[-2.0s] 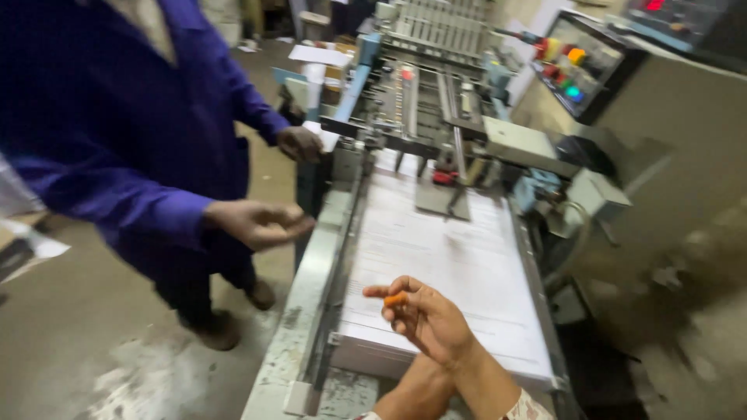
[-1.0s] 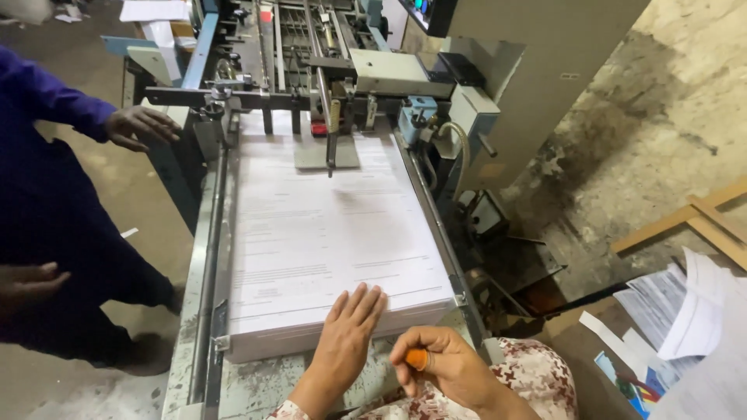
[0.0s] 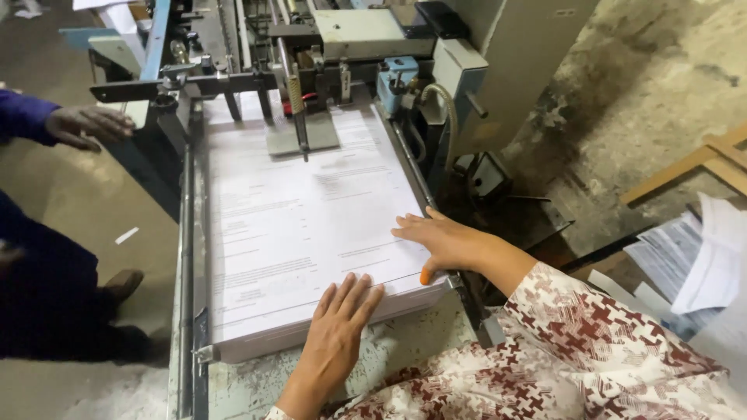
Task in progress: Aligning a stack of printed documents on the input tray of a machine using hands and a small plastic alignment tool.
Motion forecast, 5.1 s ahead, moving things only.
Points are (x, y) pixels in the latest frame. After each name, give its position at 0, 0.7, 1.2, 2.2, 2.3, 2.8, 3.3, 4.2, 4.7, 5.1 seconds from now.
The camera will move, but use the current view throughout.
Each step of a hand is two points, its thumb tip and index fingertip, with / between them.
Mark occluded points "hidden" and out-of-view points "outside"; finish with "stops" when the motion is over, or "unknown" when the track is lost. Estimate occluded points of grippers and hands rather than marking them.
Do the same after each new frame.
small orange plastic tool: (425, 276) (416, 253) (434, 271) (420, 255) (421, 256) (423, 255) (422, 254) (430, 269) (430, 270) (427, 263)
left hand: (340, 324)/(380, 284) (347, 323)/(387, 291) (337, 334)/(389, 290) (353, 327)/(390, 289) (354, 325)/(387, 288) (356, 325)/(389, 289) (356, 327)/(390, 291) stops
right hand: (423, 286)/(393, 231) (410, 256)/(405, 250) (435, 281)/(397, 236) (418, 261)/(417, 250) (422, 263)/(415, 253) (420, 263)/(425, 250) (419, 264)/(424, 251) (429, 278)/(418, 252) (429, 278)/(416, 253) (427, 269)/(414, 251)

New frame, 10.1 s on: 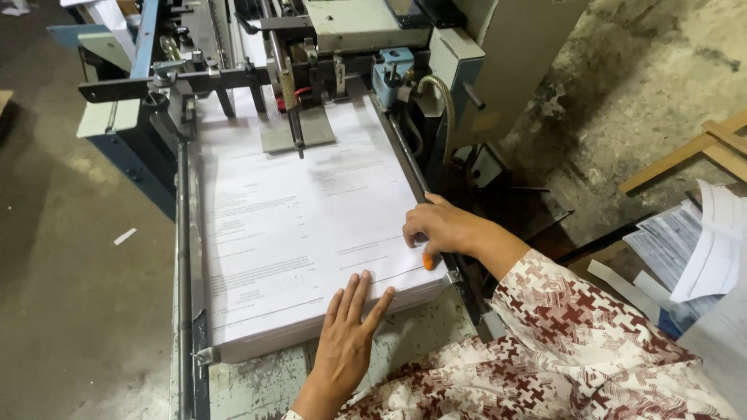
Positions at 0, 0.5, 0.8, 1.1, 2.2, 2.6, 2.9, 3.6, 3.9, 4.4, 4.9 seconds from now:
right hand: (427, 268)/(417, 249) (431, 269)/(418, 250) (421, 261)/(421, 249) (419, 260)/(422, 251) (418, 255)/(421, 248) (423, 263)/(420, 248) (416, 257)/(423, 250) (416, 259)/(421, 250) (433, 273)/(415, 251) (429, 268)/(417, 250) (425, 256)/(419, 251)

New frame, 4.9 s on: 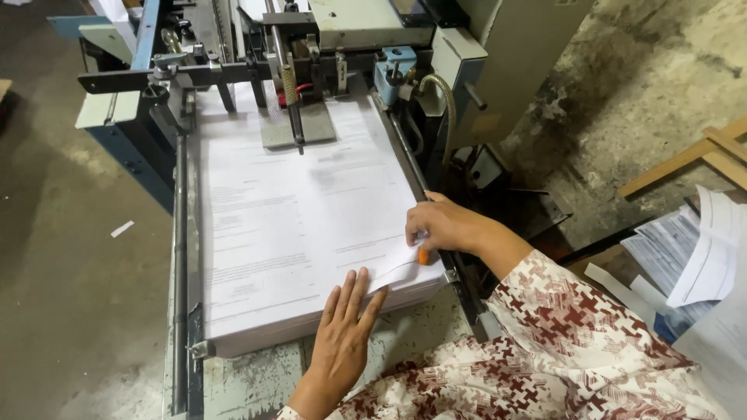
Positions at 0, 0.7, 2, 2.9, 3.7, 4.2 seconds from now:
right hand: (422, 254)/(416, 249) (425, 264)/(413, 250) (419, 251)/(420, 252) (417, 260)/(421, 250) (428, 270)/(417, 253) (427, 265)/(420, 250)

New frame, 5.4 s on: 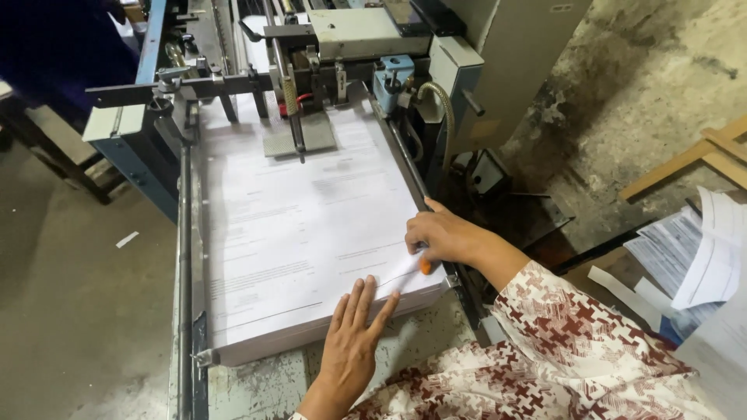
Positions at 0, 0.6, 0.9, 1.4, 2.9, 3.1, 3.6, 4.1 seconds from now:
small orange plastic tool: (425, 266) (420, 262) (430, 271) (431, 273) (415, 257) (416, 244) (414, 249) (434, 275)
left hand: (353, 339)/(394, 292) (355, 340)/(393, 292) (353, 337)/(393, 291) (356, 343)/(393, 292) (355, 343)/(395, 292) (349, 333)/(382, 284) (373, 318)/(376, 286) (336, 327)/(378, 291)
right hand: (423, 272)/(420, 259) (416, 264)/(420, 259) (428, 277)/(415, 259) (429, 278)/(415, 261) (410, 256)/(405, 254) (413, 243)/(404, 251) (407, 250)/(396, 246) (435, 277)/(409, 254)

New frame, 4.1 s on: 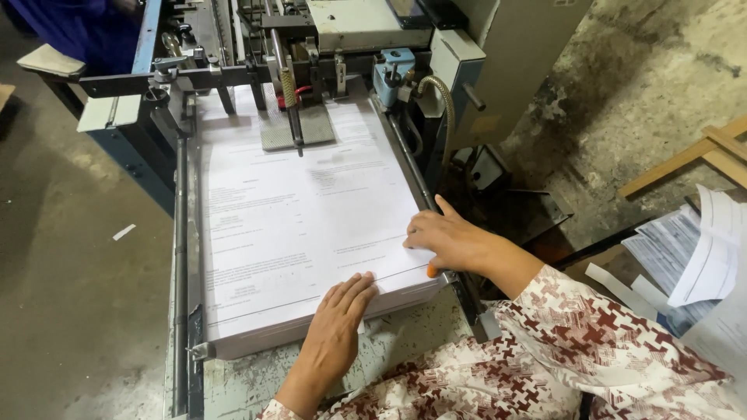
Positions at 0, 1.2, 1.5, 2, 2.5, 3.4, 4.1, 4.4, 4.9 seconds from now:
small orange plastic tool: (432, 270) (426, 261) (420, 256) (422, 262) stops
left hand: (332, 321)/(375, 286) (340, 329)/(379, 286) (345, 325)/(384, 289) (344, 328)/(382, 287) (348, 328)/(383, 288) (342, 338)/(382, 288) (345, 329)/(385, 288) (341, 336)/(382, 286) (342, 337)/(385, 287)
right hand: (433, 272)/(407, 248) (423, 265)/(416, 253) (419, 261)/(418, 253) (421, 268)/(421, 256) (421, 267)/(419, 256) (424, 265)/(416, 254) (425, 270)/(420, 254) (423, 267)/(417, 253) (426, 262)/(417, 252)

